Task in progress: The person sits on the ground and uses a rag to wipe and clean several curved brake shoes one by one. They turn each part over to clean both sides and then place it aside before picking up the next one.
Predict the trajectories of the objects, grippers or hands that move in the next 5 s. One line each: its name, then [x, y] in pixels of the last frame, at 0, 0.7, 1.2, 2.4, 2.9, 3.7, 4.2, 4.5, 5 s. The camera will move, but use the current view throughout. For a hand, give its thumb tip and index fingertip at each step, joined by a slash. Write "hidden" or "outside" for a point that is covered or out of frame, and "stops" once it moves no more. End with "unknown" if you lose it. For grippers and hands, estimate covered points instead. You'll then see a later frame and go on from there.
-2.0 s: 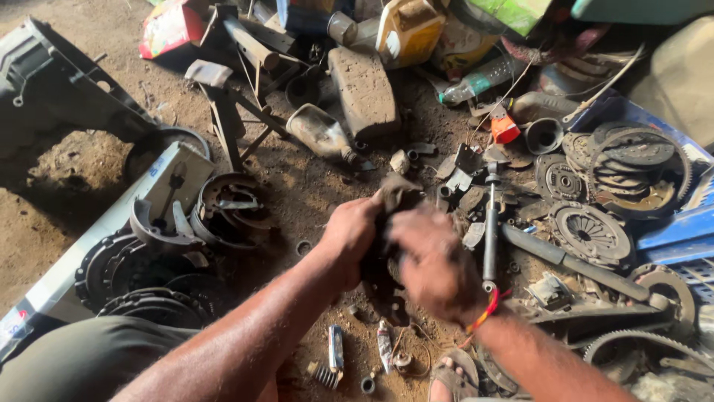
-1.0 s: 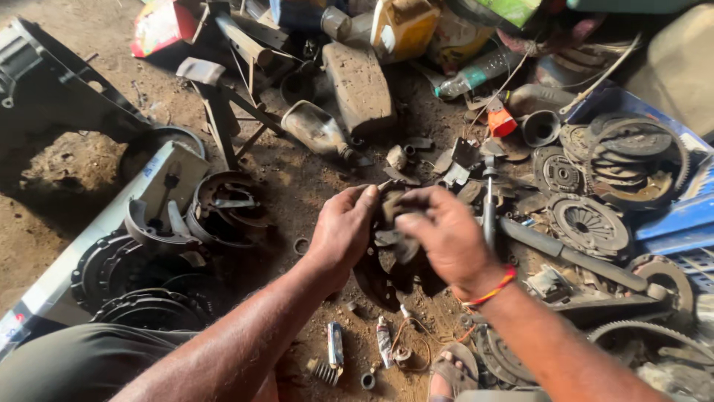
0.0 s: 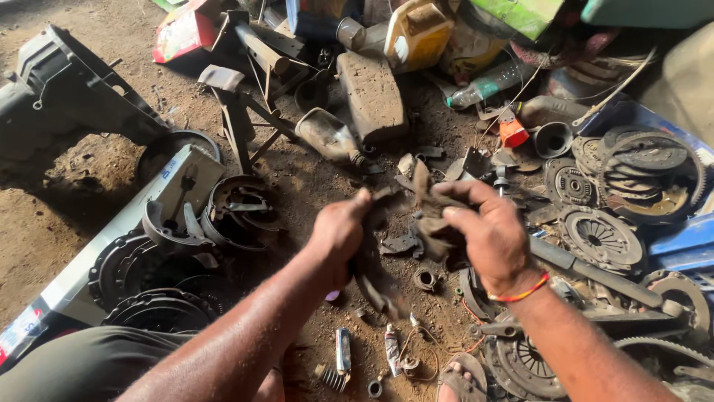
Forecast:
curved metal brake shoe: [369, 252] [373, 279] [376, 268] [370, 281] [369, 283] [371, 254] [404, 267] [386, 267] [396, 262]
dirty brown rag: [433, 223] [404, 244] [417, 267] [402, 260] [390, 243] [446, 216] [436, 240] [411, 239] [414, 257]
left hand: [366, 187]/[384, 217] [386, 212]/[399, 234] [393, 198]/[402, 226] [380, 211]/[394, 233] [379, 209]/[391, 229] [370, 189]/[387, 209] [407, 183]/[452, 231] [379, 180]/[425, 225] [393, 194]/[421, 227]
right hand: [449, 216]/[434, 202] [423, 265]/[398, 239] [434, 251]/[420, 237] [417, 261]/[400, 240] [405, 284]/[397, 276] [464, 205]/[451, 187] [435, 212]/[429, 201] [406, 268]/[398, 253] [402, 259]/[401, 246]

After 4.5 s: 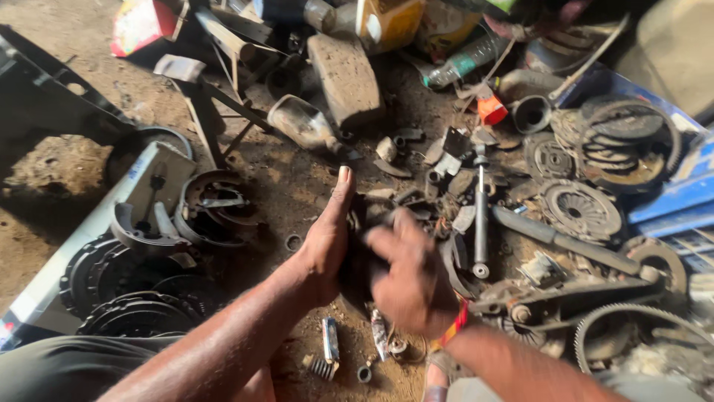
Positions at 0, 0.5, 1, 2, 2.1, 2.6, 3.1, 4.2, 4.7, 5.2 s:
curved metal brake shoe: [355, 259] [365, 253] [366, 257] [398, 276] [397, 282] [395, 272] [424, 253] [364, 230] [365, 212] [334, 196]
dirty brown rag: [377, 229] [380, 247] [382, 229] [401, 203] [401, 197] [405, 203] [408, 207] [404, 275] [396, 245] [384, 242]
left hand: [339, 170]/[394, 213] [355, 184]/[391, 215] [355, 183]/[393, 212] [404, 229]/[414, 261] [403, 225]/[416, 255] [403, 227]/[411, 242] [409, 256]/[413, 267] [345, 170]/[362, 207] [341, 176]/[384, 207] [291, 157]/[344, 186]
right hand: [373, 259]/[365, 244] [367, 250]/[366, 237] [376, 236]/[367, 226] [394, 227]/[385, 216] [391, 214]/[384, 211] [394, 214]/[387, 202] [423, 203]/[418, 203] [391, 223]/[382, 236] [408, 207]/[396, 214] [394, 211]/[388, 211]

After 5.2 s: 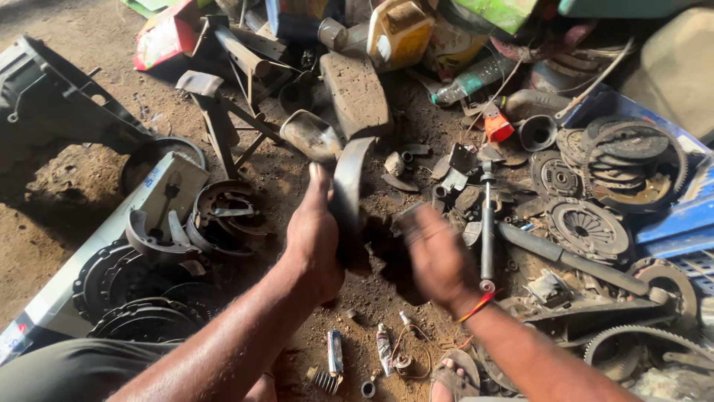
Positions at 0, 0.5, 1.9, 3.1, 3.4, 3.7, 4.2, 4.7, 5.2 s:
curved metal brake shoe: [349, 204] [354, 226] [371, 271] [451, 251] [416, 231] [384, 246] [372, 289] [367, 269] [370, 251]
dirty brown rag: [396, 251] [375, 205] [391, 214] [449, 201] [452, 223] [456, 202] [403, 235] [460, 200] [456, 195]
left hand: [310, 166]/[359, 195] [322, 168]/[381, 202] [360, 207]/[384, 233] [442, 300]/[455, 264] [392, 228]/[410, 255] [369, 220]/[382, 252] [373, 217]/[396, 254] [366, 208]/[385, 229] [364, 199]/[375, 213]
right hand: [407, 221]/[401, 221] [367, 277]/[361, 234] [377, 251]/[365, 216] [478, 173]/[457, 172] [466, 182]/[440, 188] [490, 166]/[461, 170] [402, 219]/[398, 206] [488, 175]/[464, 168] [491, 176]/[469, 163]

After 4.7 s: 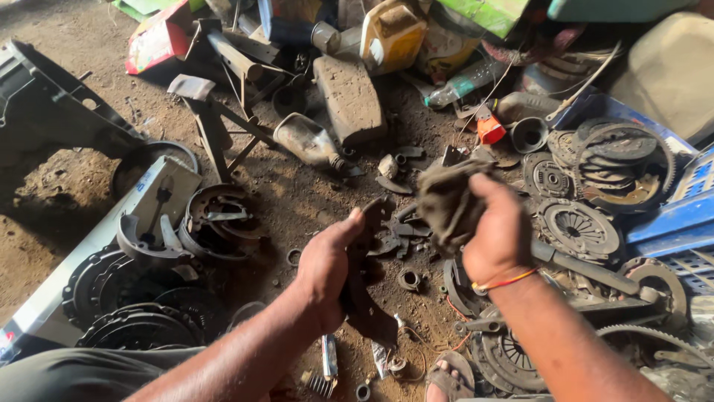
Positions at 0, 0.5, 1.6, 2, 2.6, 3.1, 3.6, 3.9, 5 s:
curved metal brake shoe: [357, 274] [361, 255] [380, 251] [376, 259] [364, 269] [339, 261] [355, 276] [353, 261] [351, 261]
dirty brown rag: [448, 203] [444, 199] [419, 191] [392, 207] [396, 224] [449, 243] [387, 229] [372, 262] [382, 217]
left hand: [356, 212]/[375, 233] [353, 204]/[366, 217] [376, 179]/[387, 203] [368, 195]/[374, 220] [370, 194]/[381, 213] [344, 189]/[354, 220] [365, 203]/[373, 226] [355, 204]/[363, 217] [354, 190]/[368, 207]
right hand: [476, 179]/[452, 171] [478, 180]/[456, 167] [424, 218]/[415, 180] [408, 265]/[397, 201] [415, 254]/[396, 202] [453, 214]/[450, 197] [387, 241]/[380, 210] [374, 280]/[363, 230] [389, 269]/[365, 209]

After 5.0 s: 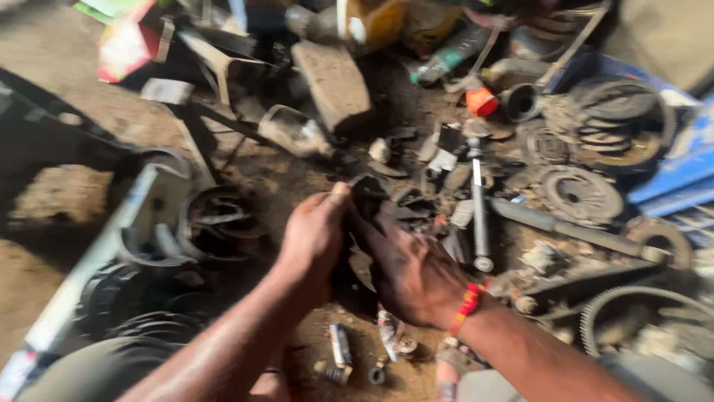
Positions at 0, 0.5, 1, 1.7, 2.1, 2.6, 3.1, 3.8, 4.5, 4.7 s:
curved metal brake shoe: [346, 257] [337, 226] [363, 221] [337, 217] [339, 210] [333, 210] [331, 204] [338, 200] [325, 202] [338, 201]
dirty brown rag: [370, 212] [412, 223] [388, 250] [371, 272] [387, 238] [363, 259] [381, 229] [368, 252] [372, 250] [365, 240]
left hand: [340, 186]/[357, 201] [327, 176]/[332, 177] [360, 189]/[370, 191] [329, 174]/[342, 169] [327, 166]/[340, 158] [314, 170]/[325, 164] [307, 151]/[323, 155] [332, 168]/[335, 169] [302, 156]/[318, 168] [340, 170]/[335, 176]
right hand: [384, 263]/[352, 206] [419, 202]/[415, 184] [389, 220]/[374, 198] [374, 280]/[350, 275] [392, 219]/[370, 201] [363, 273]/[336, 254] [390, 221]/[370, 208] [368, 247]/[352, 246] [368, 238]/[358, 239] [357, 251]/[341, 230]

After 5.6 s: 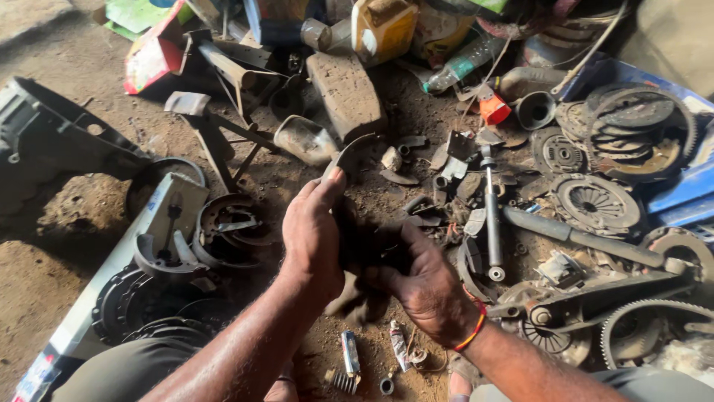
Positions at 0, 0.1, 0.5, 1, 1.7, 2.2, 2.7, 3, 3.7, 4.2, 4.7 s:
curved metal brake shoe: [344, 204] [346, 206] [368, 216] [354, 202] [374, 211] [384, 188] [397, 220] [413, 214] [399, 223] [401, 234] [410, 230]
dirty brown rag: [370, 262] [371, 279] [377, 289] [404, 260] [408, 256] [401, 273] [415, 270] [458, 213] [442, 207] [432, 216] [466, 217]
left hand: [333, 171]/[344, 182] [340, 177]/[348, 186] [370, 194]/[370, 199] [336, 184]/[349, 204] [348, 201]/[380, 217] [360, 194]/[385, 210] [377, 218]/[402, 230] [403, 218]/[425, 225] [385, 232]/[402, 230] [395, 234]/[412, 234] [395, 239]/[416, 236]
right hand: [371, 271]/[364, 246] [370, 271]/[367, 239] [365, 272]/[355, 273] [422, 203]/[409, 224] [403, 236]/[387, 242] [397, 243]/[387, 236] [384, 236]/[404, 237] [461, 161]/[480, 169] [442, 173]/[455, 175] [404, 206]/[424, 176] [502, 144]/[494, 148]

